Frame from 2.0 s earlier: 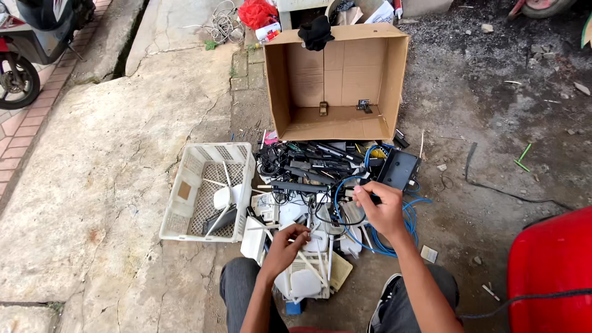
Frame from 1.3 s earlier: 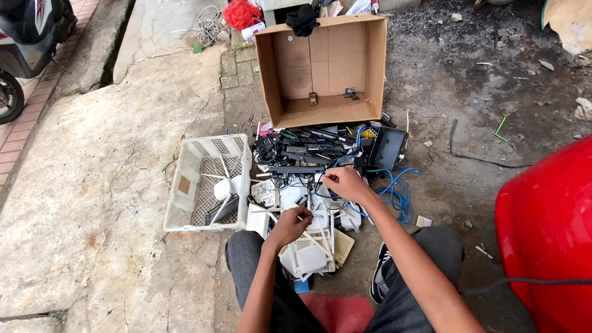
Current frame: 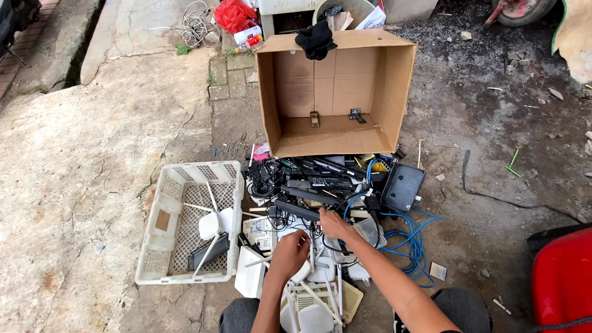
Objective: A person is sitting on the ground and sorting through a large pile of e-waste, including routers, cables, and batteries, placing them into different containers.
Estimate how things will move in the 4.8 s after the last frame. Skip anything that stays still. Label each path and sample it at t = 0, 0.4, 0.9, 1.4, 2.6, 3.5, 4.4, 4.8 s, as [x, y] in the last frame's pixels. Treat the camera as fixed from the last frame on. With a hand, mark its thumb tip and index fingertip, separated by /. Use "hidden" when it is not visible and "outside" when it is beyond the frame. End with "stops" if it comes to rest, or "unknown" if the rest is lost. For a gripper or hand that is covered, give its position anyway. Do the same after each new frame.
long black laptop battery: [299, 211] [310, 209] [308, 230] [305, 222] [244, 211] [213, 224] [184, 239] [184, 239]
left hand: [306, 241]/[307, 245] [304, 252]/[305, 246] [329, 251]/[314, 237] [316, 237]/[315, 217] [254, 234]/[244, 224] [221, 233]/[211, 232] [216, 237]/[220, 233] [263, 247]/[267, 238]
right hand: [321, 223]/[321, 217] [339, 225]/[337, 221] [333, 273]/[334, 256] [322, 255]/[322, 245] [270, 257]/[262, 240] [242, 252]/[236, 247] [224, 253]/[220, 253] [273, 258]/[272, 258]

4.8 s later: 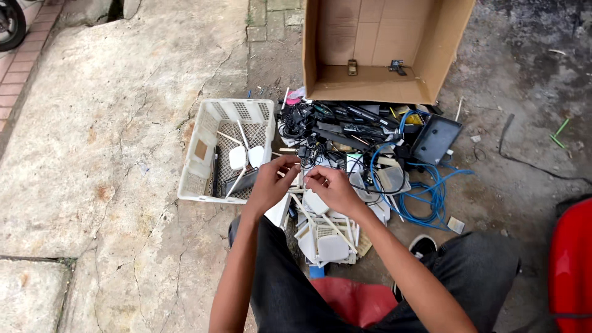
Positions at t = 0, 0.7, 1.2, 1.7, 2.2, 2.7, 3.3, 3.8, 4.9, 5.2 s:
flat black HP laptop battery: [361, 130] [361, 130] [361, 130] [361, 130] [359, 136] [363, 132] [367, 162] [377, 180] [364, 154] [368, 159]
left hand: [298, 167]/[301, 160] [389, 188]/[396, 186] [349, 180]/[351, 175] [355, 166]/[355, 165] [353, 153]/[355, 152] [348, 147]/[346, 142] [357, 155]/[357, 151] [367, 173]/[363, 159] [358, 168]/[354, 171] [347, 155]/[345, 155]
right hand: [306, 179]/[304, 180] [399, 197]/[393, 197] [373, 168]/[369, 165] [353, 144]/[351, 142] [347, 144]/[344, 138] [354, 135]/[352, 126] [388, 142]/[386, 136] [406, 177]/[396, 154] [381, 178]/[382, 165] [391, 167]/[390, 158]

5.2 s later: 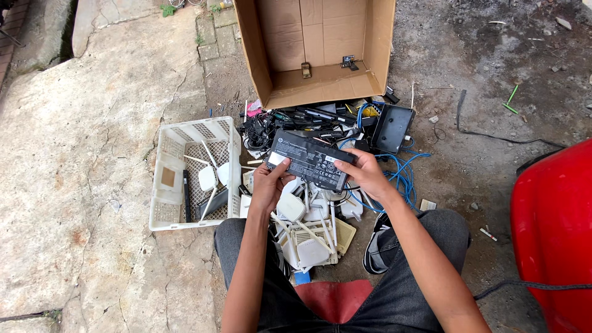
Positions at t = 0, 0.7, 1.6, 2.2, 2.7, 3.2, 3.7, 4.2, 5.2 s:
flat black HP laptop battery: [311, 160] [311, 155] [308, 157] [317, 154] [312, 157] [315, 152] [318, 143] [316, 148] [315, 154]
left hand: [290, 159]/[289, 160] [288, 160]/[288, 157] [286, 158]/[279, 145] [286, 174]/[276, 146] [275, 176]/[275, 153] [278, 171]/[274, 154] [277, 154]/[275, 140] [279, 164]/[277, 150] [284, 165]/[277, 149]
right hand: [333, 163]/[332, 155] [344, 155]/[343, 142] [338, 160]/[338, 147] [355, 147]/[355, 136] [349, 153]/[350, 138] [351, 151]/[354, 134] [353, 147]/[359, 132] [351, 149]/[353, 136] [344, 160]/[354, 131]

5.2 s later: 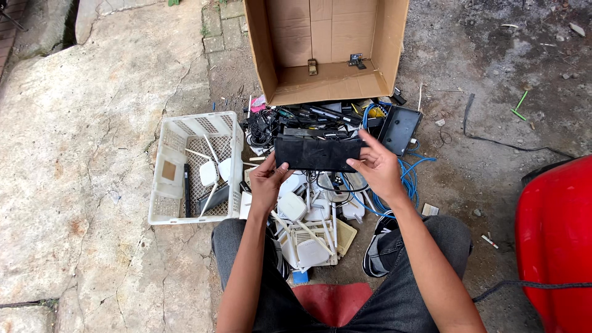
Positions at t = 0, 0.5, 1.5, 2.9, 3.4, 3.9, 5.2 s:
flat black HP laptop battery: [319, 154] [316, 155] [319, 152] [333, 165] [328, 162] [331, 164] [320, 166]
left hand: [287, 163]/[280, 147] [277, 164]/[274, 146] [282, 172]/[277, 149] [309, 175]/[317, 176] [315, 176]/[315, 195] [312, 166]/[322, 190] [297, 167]/[308, 172]
right hand: [349, 161]/[360, 131] [351, 160]/[343, 165] [362, 157]/[358, 140] [345, 160]/[345, 143] [344, 164]/[350, 136] [349, 160]/[355, 137] [335, 163]/[340, 173]

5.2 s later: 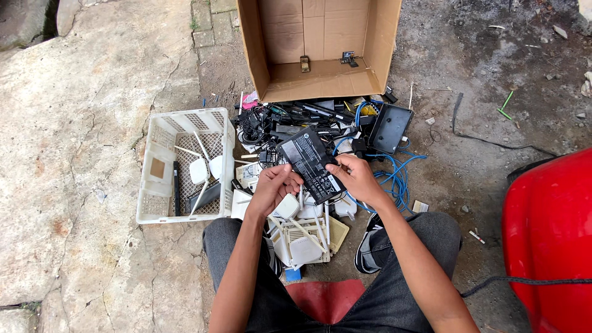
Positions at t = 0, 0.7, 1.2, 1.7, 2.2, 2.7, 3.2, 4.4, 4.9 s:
flat black HP laptop battery: [313, 166] [307, 144] [302, 106] [302, 94] [287, 69] stops
long black battery with yellow and white label: [296, 130] [296, 130] [296, 130] [296, 130] [296, 130] [296, 130] [296, 130] [307, 131] [308, 104]
left hand: [289, 166]/[300, 171] [293, 149]/[297, 149] [293, 131]/[292, 125] [292, 123]/[296, 122] [286, 130]/[290, 129] [297, 155]/[302, 152] [306, 187]/[310, 182] [305, 141]/[297, 135] [299, 121]/[294, 113]
right hand: [328, 163]/[332, 173] [320, 149]/[316, 140] [313, 110]/[312, 109] [309, 96]/[312, 97] [303, 105]/[304, 110] [310, 135]/[310, 143] [333, 158]/[328, 160] [320, 157]/[316, 153] [322, 148]/[318, 148]

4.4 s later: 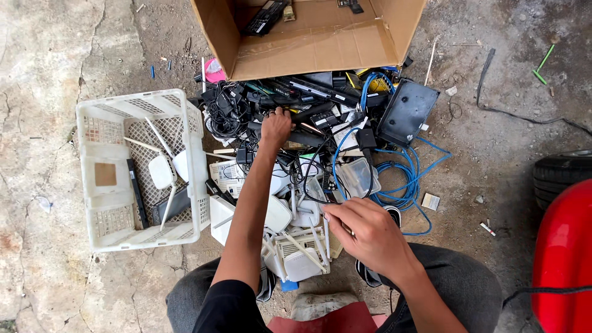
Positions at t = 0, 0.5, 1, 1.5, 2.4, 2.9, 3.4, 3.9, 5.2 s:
long black battery with yellow and white label: [298, 117] [303, 104] [338, 229] [333, 239] [360, 182] [357, 185] [345, 169] [339, 177] [316, 172]
left hand: [295, 125]/[285, 116] [288, 120]/[280, 108] [329, 239]/[322, 222] [316, 224]/[351, 251] [278, 209]/[274, 169] [272, 200]/[269, 170] [253, 185]/[244, 146] [227, 161]/[244, 161] [216, 165]/[225, 151]
right hand: [330, 216]/[323, 209] [333, 201]/[326, 201] [359, 190]/[360, 158] [331, 200]/[333, 174] [380, 167]/[379, 154] [416, 155]/[406, 127] [431, 143]/[415, 143] [426, 170]/[420, 134] [408, 156]/[402, 134]

